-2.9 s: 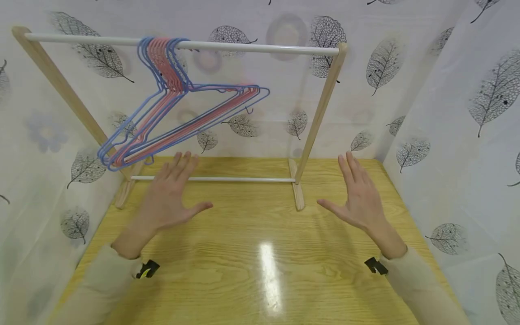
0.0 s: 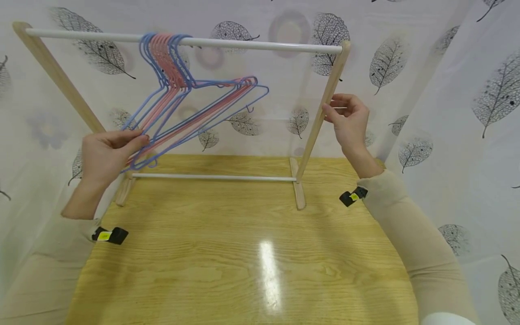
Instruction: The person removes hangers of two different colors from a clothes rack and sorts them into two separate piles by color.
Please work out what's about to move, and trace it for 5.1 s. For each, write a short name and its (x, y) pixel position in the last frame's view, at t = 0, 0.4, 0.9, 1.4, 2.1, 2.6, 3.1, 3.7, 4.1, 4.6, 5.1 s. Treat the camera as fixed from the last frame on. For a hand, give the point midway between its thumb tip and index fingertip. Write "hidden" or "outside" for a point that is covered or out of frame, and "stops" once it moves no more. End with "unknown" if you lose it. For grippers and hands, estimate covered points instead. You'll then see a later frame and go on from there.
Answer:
blue hanger with small hooks: (198, 110) (195, 110) (193, 103) (205, 108) (232, 161) (242, 181) (261, 200) (284, 214) (298, 222) (310, 228) (315, 228)
left hand: (144, 136) (138, 135) (136, 129) (140, 136) (168, 180) (184, 200) (210, 214) (236, 220) (251, 223) (267, 229) (273, 226)

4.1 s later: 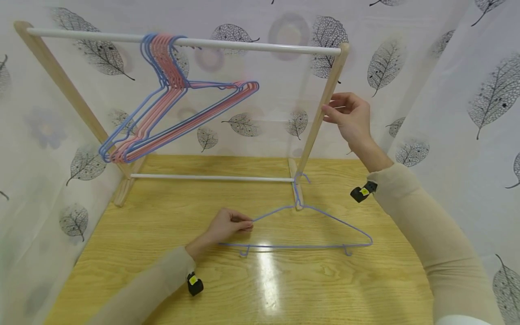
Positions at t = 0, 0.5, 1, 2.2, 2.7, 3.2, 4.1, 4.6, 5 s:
blue hanger with small hooks: (297, 222) (310, 228) (314, 229) stops
left hand: (251, 224) (267, 229) (272, 227) (226, 182) (189, 150) (150, 122) (155, 137) (160, 145) (152, 136)

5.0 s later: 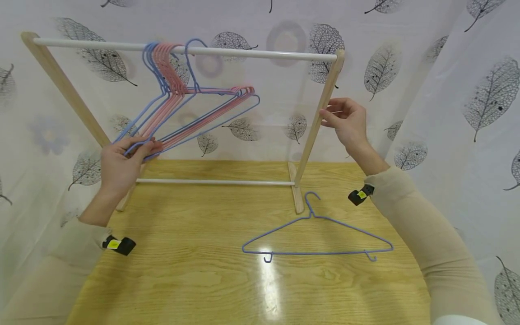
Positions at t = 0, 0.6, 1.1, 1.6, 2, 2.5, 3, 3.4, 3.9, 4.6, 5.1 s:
blue notched hanger: (197, 111) (214, 115) (228, 154) (244, 187) (264, 203) (287, 218) (308, 225) (309, 227) (310, 229) stops
left hand: (153, 140) (161, 144) (174, 174) (195, 206) (218, 218) (244, 228) (266, 231) (270, 231) (271, 234) (268, 227) (239, 204)

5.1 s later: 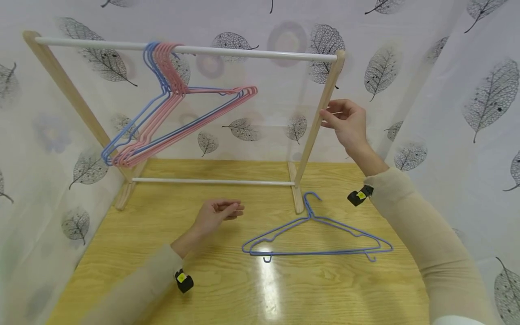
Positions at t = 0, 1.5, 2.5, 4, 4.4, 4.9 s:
pink hanger: (190, 113) (190, 113) (190, 113) (186, 154) (182, 182) (167, 208)
left hand: (239, 205) (160, 104) (188, 92) (186, 133) (182, 164) (167, 191)

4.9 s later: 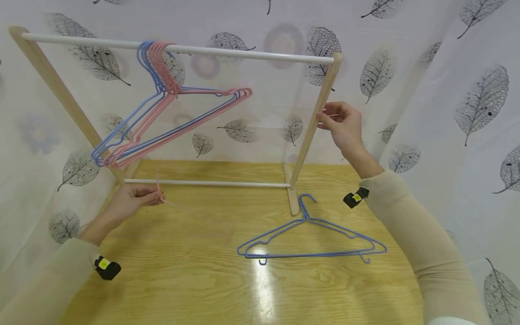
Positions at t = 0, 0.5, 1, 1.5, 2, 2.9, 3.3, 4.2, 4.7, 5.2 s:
pink hanger: (161, 210) (156, 229) (163, 233) stops
left hand: (161, 193) (156, 208) (162, 209) (174, 184) (182, 150) (168, 89) (171, 85) (184, 86) (185, 80) (175, 74)

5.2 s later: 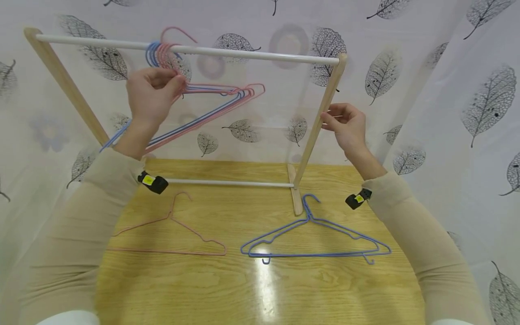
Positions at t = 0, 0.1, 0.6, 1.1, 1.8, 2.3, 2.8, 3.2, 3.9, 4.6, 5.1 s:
pink hanger: (187, 106) (186, 105) (191, 130) (199, 158) (193, 193) (183, 212) (174, 228) (171, 232) (174, 235) stops
left hand: (182, 76) (181, 75) (187, 101) (197, 135) (193, 174) (182, 192) (174, 206) (172, 208) (183, 170) (182, 106) (176, 92)

